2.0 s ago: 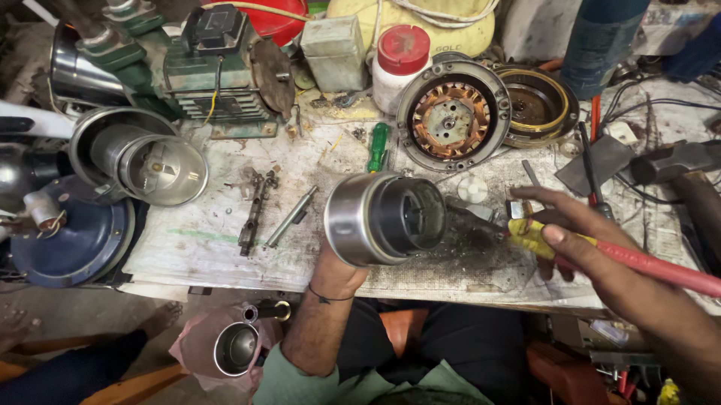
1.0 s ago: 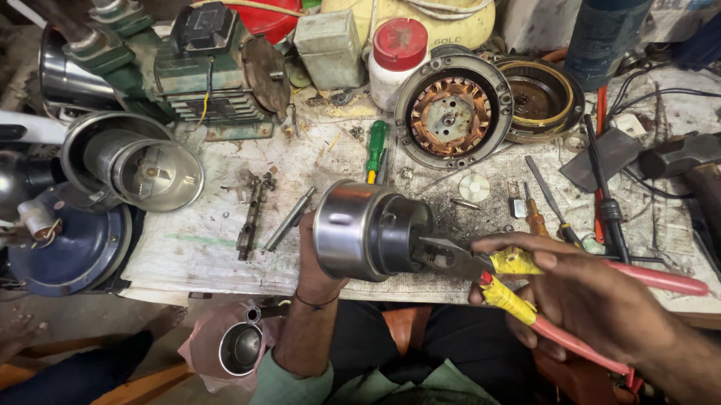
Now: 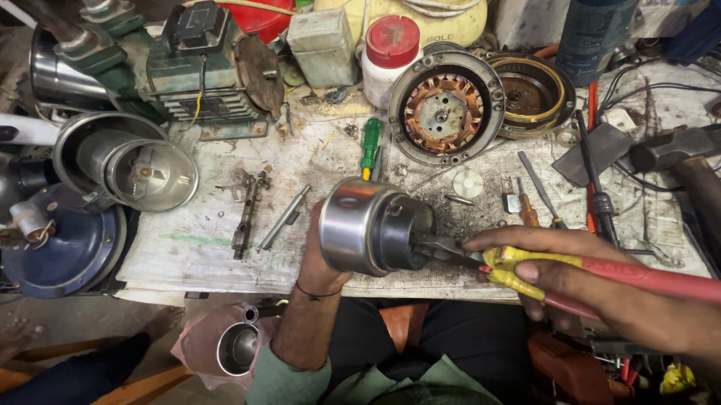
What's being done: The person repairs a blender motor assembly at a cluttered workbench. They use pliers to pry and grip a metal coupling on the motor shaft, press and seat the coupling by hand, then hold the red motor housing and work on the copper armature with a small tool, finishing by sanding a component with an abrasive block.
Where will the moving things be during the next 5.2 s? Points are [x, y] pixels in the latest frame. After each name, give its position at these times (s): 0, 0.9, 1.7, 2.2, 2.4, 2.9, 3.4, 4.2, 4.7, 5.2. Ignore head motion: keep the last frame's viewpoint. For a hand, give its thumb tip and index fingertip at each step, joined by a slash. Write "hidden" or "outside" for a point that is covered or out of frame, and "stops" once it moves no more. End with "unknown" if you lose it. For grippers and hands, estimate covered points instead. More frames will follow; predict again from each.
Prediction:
steel blender jar with black base: [374, 228] [391, 243] [398, 248] [408, 227] [422, 220] [422, 222] [432, 222] [420, 226] [472, 244] [478, 241]
pliers with red and yellow handles: [513, 270] [510, 275] [512, 280] [530, 248] [584, 231] [608, 217] [616, 215] stops
left hand: [381, 240]/[379, 189] [399, 269]/[406, 212] [400, 247]/[406, 213] [411, 232]/[418, 199] [401, 213]/[409, 207] [422, 277]/[408, 169] [423, 274]/[409, 170] [397, 271]/[396, 162] [492, 310]/[444, 169] [500, 304]/[454, 159]
right hand: [512, 263]/[479, 244] [516, 265]/[471, 249] [525, 262]/[464, 247] [518, 245]/[493, 230] [566, 248]/[539, 207] [623, 206]/[596, 185] [465, 269]/[482, 204] [466, 264]/[481, 217] [490, 238]/[478, 213] [500, 222]/[468, 204]

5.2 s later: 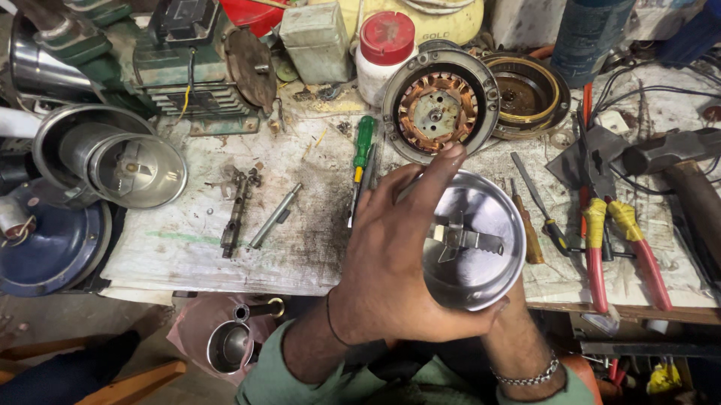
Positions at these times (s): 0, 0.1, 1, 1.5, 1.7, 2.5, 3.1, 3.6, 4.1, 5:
steel blender jar with black base: [471, 242] [468, 242] [444, 241] [451, 243] [451, 238] [453, 231] [445, 234] [420, 230] [385, 208] [366, 218]
pliers with red and yellow handles: [608, 218] [608, 218] [608, 218] [608, 218] [608, 218] [608, 218] [608, 218] [608, 218] [605, 214] [555, 253]
small black coupler: hidden hidden hidden hidden hidden hidden hidden hidden [425, 201] [396, 217]
left hand: [491, 305]/[448, 159] [489, 306]/[444, 158] [470, 303]/[409, 171] [479, 310]/[416, 172] [470, 330]/[424, 173] [451, 259]/[436, 194] [440, 259]/[428, 196] [416, 240]/[422, 200] [369, 186]/[388, 173] [349, 192]/[374, 173]
right hand: [493, 223]/[461, 204] [496, 222]/[461, 203] [518, 247]/[475, 220] [522, 247]/[471, 214] [519, 242]/[471, 214] [512, 236]/[479, 211] [505, 237]/[471, 202] [463, 253]/[481, 203] [625, 231]/[642, 219] [609, 253]/[531, 207]

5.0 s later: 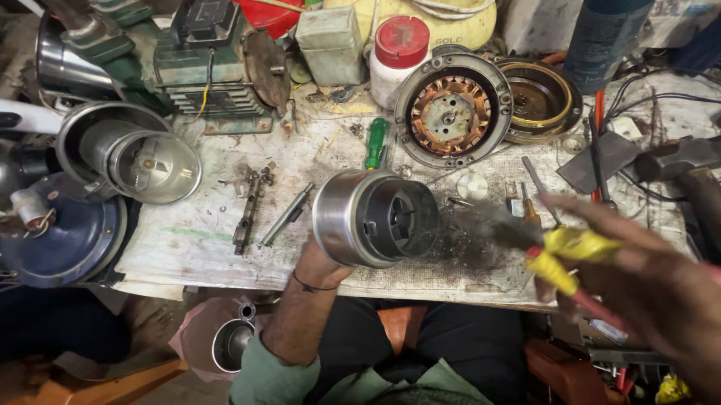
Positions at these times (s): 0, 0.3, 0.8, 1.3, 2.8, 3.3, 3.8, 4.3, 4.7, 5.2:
steel blender jar with black base: [375, 219] [378, 223] [387, 230] [394, 234] [463, 240] [459, 238] [451, 232] [447, 243] [441, 233] [411, 228]
pliers with red and yellow handles: [566, 258] [531, 268] [521, 269] [514, 262] [631, 208] stops
small black coupler: [406, 219] [419, 227] hidden hidden hidden hidden hidden hidden hidden [457, 218]
left hand: [359, 193]/[384, 175] [362, 212]/[382, 190] [374, 227]/[387, 196] [397, 233]/[405, 200] [436, 268]/[431, 235] [439, 269]/[437, 235] [427, 261]/[429, 226] [432, 273]/[426, 240] [419, 259]/[421, 223] [402, 223]/[415, 185]
right hand: [620, 259]/[541, 212] [548, 275]/[503, 245] [518, 262]/[480, 243] [513, 263]/[473, 249] [529, 225]/[499, 215] [504, 267]/[493, 207] [574, 215]/[508, 220] [513, 242]/[473, 214] [483, 257]/[477, 199] [443, 257]/[481, 176]

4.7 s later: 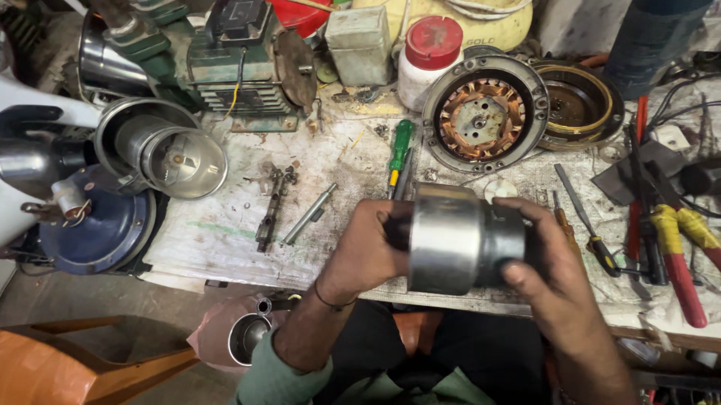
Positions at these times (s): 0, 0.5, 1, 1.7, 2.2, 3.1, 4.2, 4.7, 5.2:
steel blender jar with black base: [464, 240] [434, 232] [468, 235] [505, 248] [471, 235] [469, 231] [481, 232] [478, 235] [473, 236]
left hand: [440, 265]/[444, 228] [424, 227]/[438, 189] [443, 265]/[436, 214] [497, 318]/[458, 185] [467, 302]/[414, 161] [450, 295]/[417, 163] [467, 259]/[478, 203] [462, 260]/[470, 204] [459, 260]/[470, 206]
right hand: [509, 267]/[503, 206] [466, 264]/[509, 183] [526, 241]/[502, 198] [543, 238]/[522, 217] [541, 233]/[502, 219] [547, 233]/[505, 205] [538, 224]/[506, 209] stops

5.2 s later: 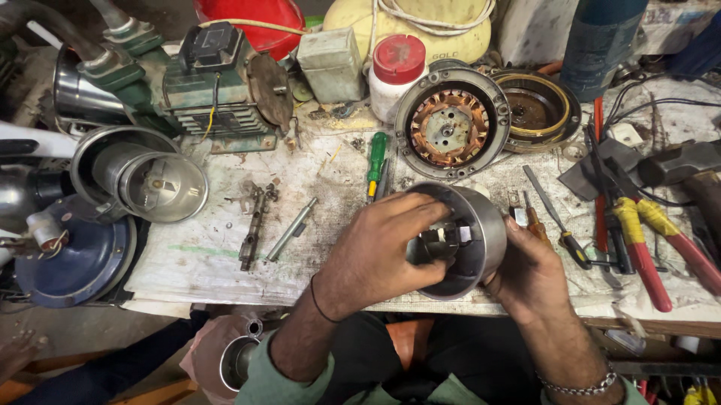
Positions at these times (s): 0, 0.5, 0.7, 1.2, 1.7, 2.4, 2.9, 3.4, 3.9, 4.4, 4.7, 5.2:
steel blender jar with black base: [455, 241] [453, 236] [451, 238] [449, 234] [437, 241] [459, 253] [460, 260] [431, 246] [425, 243] [420, 243] [410, 239] [400, 234]
small black coupler: hidden hidden hidden hidden hidden hidden hidden [473, 236] [462, 238] [465, 226] [541, 195] [542, 211]
left hand: [441, 264]/[447, 211] [438, 260]/[432, 216] [439, 262]/[431, 221] [440, 267]/[442, 209] [449, 278]/[452, 225] [463, 298]/[470, 244] [462, 292]/[465, 256] [438, 281]/[429, 205] [423, 259]/[418, 204] [413, 241]/[421, 202] [404, 234]/[411, 201] [386, 224]/[399, 200]
right hand: [514, 220]/[481, 212] [514, 227]/[486, 195] [513, 225]/[485, 196] [504, 233]/[489, 206] [490, 249]/[486, 230] [514, 259]/[513, 238] [500, 254]/[489, 254] [453, 287]/[488, 255] [446, 288]/[479, 256] [480, 234]/[476, 221] [550, 188]/[545, 171] [551, 225]/[562, 206]

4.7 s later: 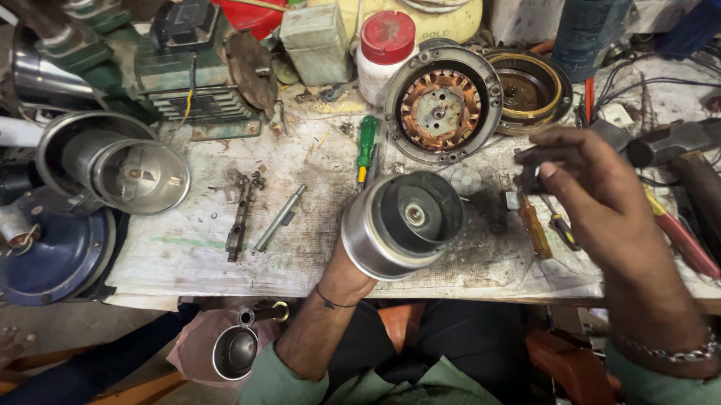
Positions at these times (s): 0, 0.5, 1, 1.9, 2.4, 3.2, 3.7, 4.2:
steel blender jar with black base: [401, 225] [391, 220] [398, 228] [418, 241] [422, 249] hidden hidden hidden
small black coupler: [532, 178] [532, 194] [518, 196] [528, 189] stops
left hand: [395, 219]/[401, 186] [376, 211]/[389, 186] [384, 226]/[392, 195] [414, 253]/[412, 205] [428, 269]/[421, 212] unknown
right hand: [540, 171]/[535, 153] [540, 208]/[551, 188] [505, 234]/[510, 220] [462, 243]/[461, 228] [476, 265]/[466, 249] [471, 272]/[470, 249] [478, 267]/[468, 247] [476, 270]/[468, 245]

